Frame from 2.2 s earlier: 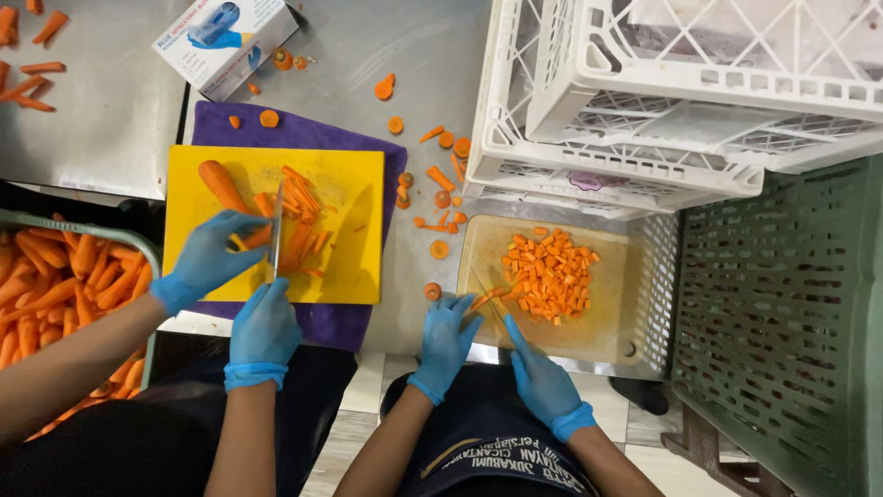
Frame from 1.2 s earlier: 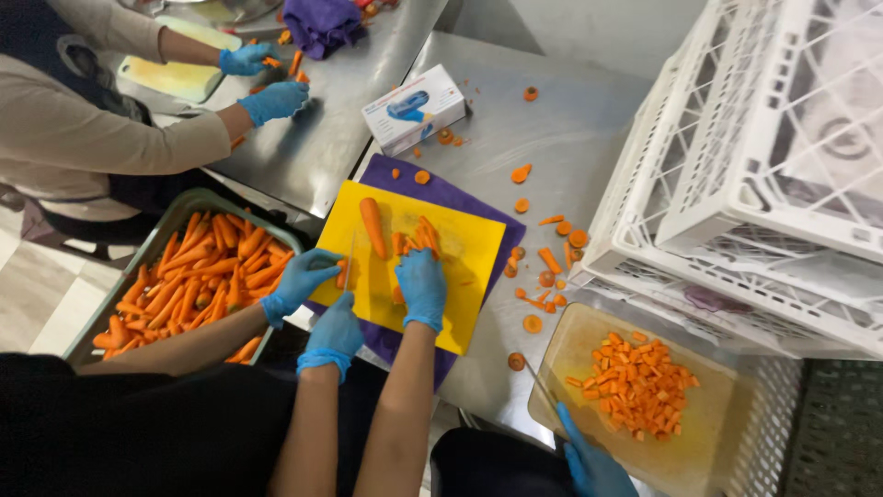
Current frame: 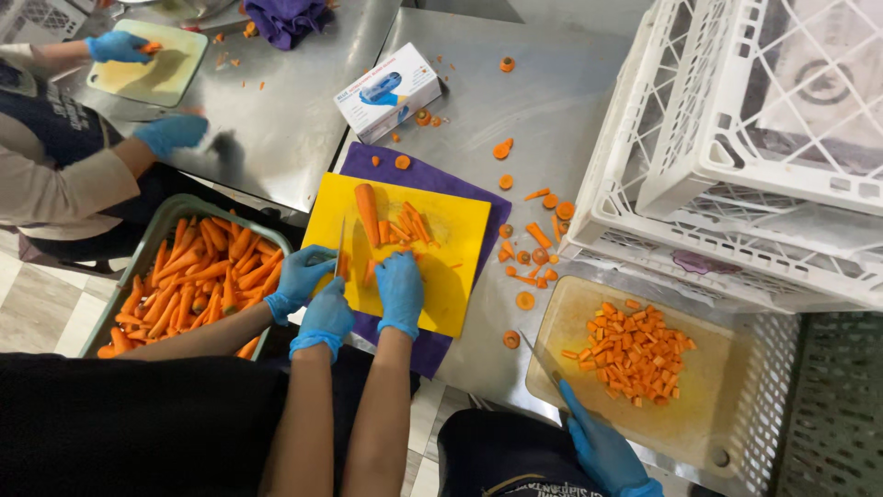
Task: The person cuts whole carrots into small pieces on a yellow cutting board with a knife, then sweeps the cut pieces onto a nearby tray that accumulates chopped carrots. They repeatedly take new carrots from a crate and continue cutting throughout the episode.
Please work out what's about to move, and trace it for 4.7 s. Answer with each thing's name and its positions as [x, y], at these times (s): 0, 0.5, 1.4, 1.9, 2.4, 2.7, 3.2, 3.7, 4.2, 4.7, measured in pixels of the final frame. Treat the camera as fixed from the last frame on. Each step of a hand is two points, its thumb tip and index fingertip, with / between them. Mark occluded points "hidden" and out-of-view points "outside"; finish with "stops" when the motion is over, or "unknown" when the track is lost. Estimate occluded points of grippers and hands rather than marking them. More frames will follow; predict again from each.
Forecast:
kitchen knife: [546, 367] [544, 374] [591, 369] [593, 363] [592, 366] [587, 363] [572, 382] [568, 388] [597, 373] [568, 370]
bunch of carrot sticks: [396, 254] [398, 238] [570, 365] [577, 373] [577, 372] [574, 370] [568, 371] [569, 372] hidden hidden
left hand: [410, 263]/[407, 257] [406, 242]/[405, 230] [558, 387]/[558, 342] [570, 389]/[575, 341] [571, 384]/[577, 356] [563, 385]/[568, 361] [557, 387]/[559, 369] [554, 387]/[557, 380] [565, 382]/[567, 374] [494, 350]/[490, 338]
right hand: [568, 422]/[567, 381] [560, 426]/[562, 386] [595, 424]/[607, 384] [595, 420]/[607, 379] [594, 423]/[608, 382] [590, 421]/[604, 382] [581, 439]/[590, 397] [575, 443]/[584, 400] [599, 420]/[614, 383] [584, 425]/[587, 385]

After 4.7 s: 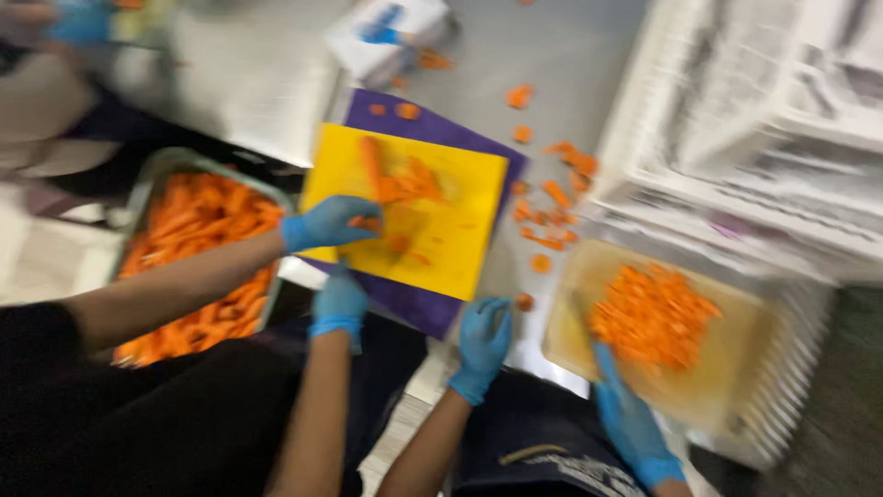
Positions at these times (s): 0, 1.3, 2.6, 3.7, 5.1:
kitchen knife: [585, 334] [611, 331] [583, 331] [583, 335] [601, 333]
bunch of carrot sticks: hidden [428, 180] [428, 180] [422, 154] [581, 333]
left hand: [508, 313]/[504, 301] [579, 337]/[577, 312] [571, 329]/[573, 322] [424, 163]/[420, 150] [572, 342]/[582, 324]
right hand: [599, 389]/[605, 349] [614, 394]/[625, 353] [591, 391]/[598, 348] [592, 371]/[597, 332] [603, 393]/[616, 352]

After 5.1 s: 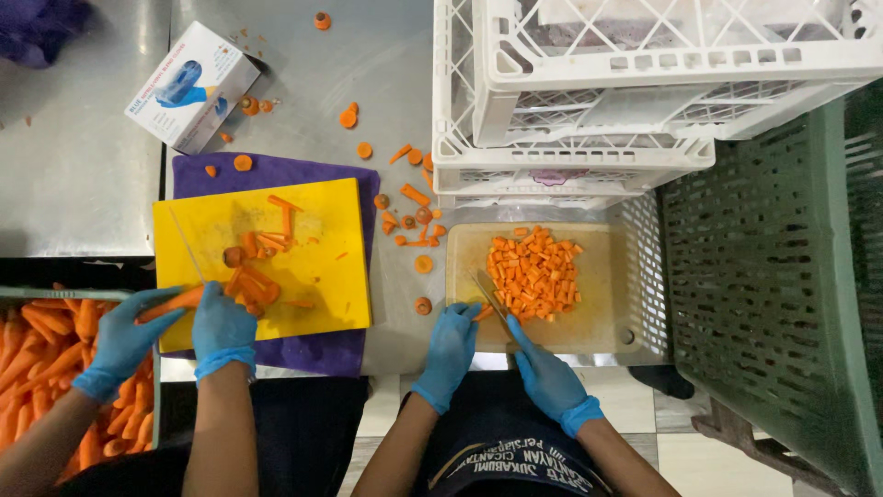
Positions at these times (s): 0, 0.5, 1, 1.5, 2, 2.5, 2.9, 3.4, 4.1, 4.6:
kitchen knife: [497, 306] [495, 317] [495, 320] [492, 308] [484, 322] [513, 302] [508, 313] [527, 313] [508, 302] [388, 217]
bunch of carrot sticks: [283, 213] [283, 213] [283, 213] [283, 213] [283, 213] [283, 213] [277, 205] [290, 190] [344, 226] [365, 257]
left hand: [476, 325]/[478, 304] [476, 332]/[470, 309] [476, 327]/[475, 317] [478, 328]/[475, 313] [480, 334]/[480, 328] [266, 374]/[258, 376] [280, 213]/[278, 214] [294, 193]/[295, 183] [282, 365]/[277, 365] [269, 374]/[270, 367]
right hand: [517, 358]/[514, 318] [518, 371]/[514, 329] [516, 376]/[512, 333] [510, 358]/[511, 317] [510, 376]/[505, 336] [529, 349]/[533, 311] [517, 345]/[518, 309] [512, 344]/[513, 309] [518, 337]/[515, 301] [430, 262]/[415, 226]

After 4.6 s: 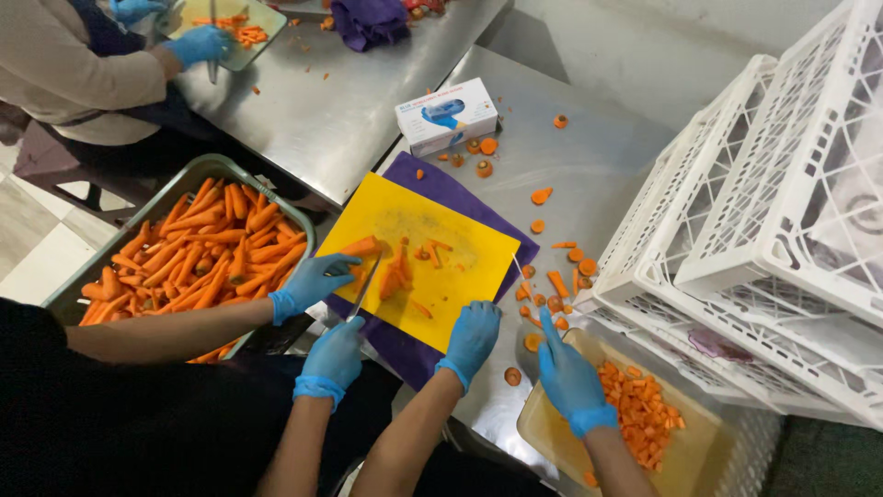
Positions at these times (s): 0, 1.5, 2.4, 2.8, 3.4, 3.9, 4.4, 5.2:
kitchen knife: [531, 293] [439, 274] [503, 262] [577, 330] [575, 419] [581, 395] [566, 421] [566, 410]
bunch of carrot sticks: [480, 309] [427, 308] [431, 308] [495, 342] [537, 392] [551, 408] stops
left hand: [352, 350]/[354, 344] [350, 357]/[360, 344] [446, 314]/[440, 305] [398, 282]/[399, 266] [531, 412]/[549, 388] [542, 421]/[549, 390] [547, 417]/[555, 401] [546, 419]/[551, 407]
right hand: [543, 351]/[548, 314] [474, 313]/[460, 282] [502, 293]/[513, 264] [577, 382]/[588, 349] [575, 479]/[588, 443] [577, 457]/[594, 421] [561, 493]/[582, 453] [563, 476]/[581, 439]

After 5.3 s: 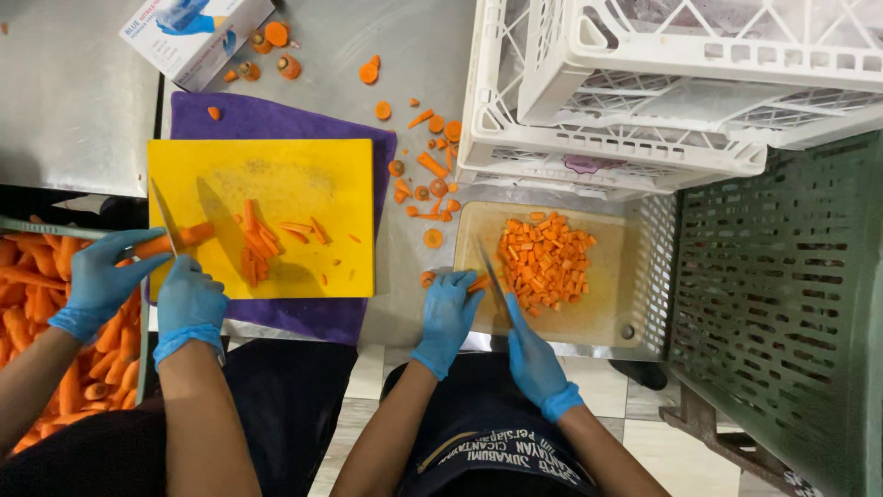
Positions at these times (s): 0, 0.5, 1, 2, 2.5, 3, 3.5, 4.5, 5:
kitchen knife: [494, 277] [480, 286] [506, 269] [501, 268] [483, 286] [500, 269] [489, 278] [350, 271] [413, 274]
bunch of carrot sticks: hidden hidden hidden hidden hidden [301, 224] [292, 241] [276, 252] [308, 212]
left hand: [478, 295]/[472, 275] [478, 295]/[481, 286] [247, 286]/[241, 292] [317, 232]/[307, 202] [324, 243]/[311, 208] [311, 241]/[292, 207] [310, 238]/[305, 223] [173, 239]/[169, 230] [330, 210]/[327, 210]
right hand: [510, 336]/[514, 297] [500, 346]/[502, 305] [517, 324]/[523, 285] [514, 320]/[518, 283] [500, 335]/[500, 295] [515, 328]/[518, 289] [509, 333]/[510, 294] [397, 310]/[376, 277] [449, 317]/[437, 279]

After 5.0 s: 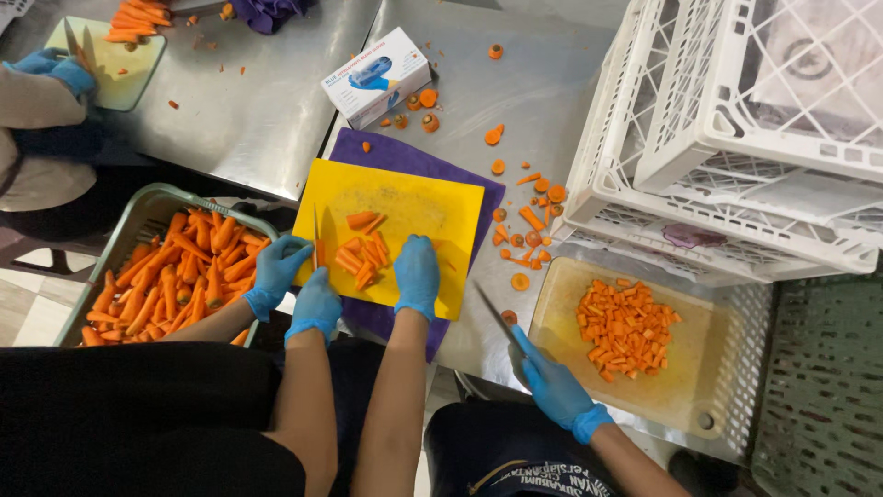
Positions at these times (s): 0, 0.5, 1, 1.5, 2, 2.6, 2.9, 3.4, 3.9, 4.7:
kitchen knife: [497, 316] [442, 283] [579, 318] [579, 340] [588, 345] [574, 348] [572, 354] [560, 349] [591, 349] [578, 343]
bunch of carrot sticks: [415, 244] [402, 291] [546, 316] [555, 338] [556, 337] [553, 337] [551, 337] [557, 339] hidden hidden
left hand: [434, 246]/[431, 245] [390, 279]/[400, 265] [550, 341]/[558, 315] [535, 355]/[540, 324] [547, 363]/[559, 316] [546, 354]/[549, 317] [547, 352]/[547, 325] [546, 349]/[545, 347] [546, 346]/[550, 337] [327, 285]/[323, 271]
right hand: [523, 364]/[518, 326] [466, 316]/[456, 289] [592, 374]/[599, 336] [584, 401]/[596, 364] [592, 405]/[604, 368] [581, 406]/[593, 368] [579, 411]/[590, 372] [570, 412]/[577, 372] [593, 412]/[606, 374] [590, 394]/[595, 357]

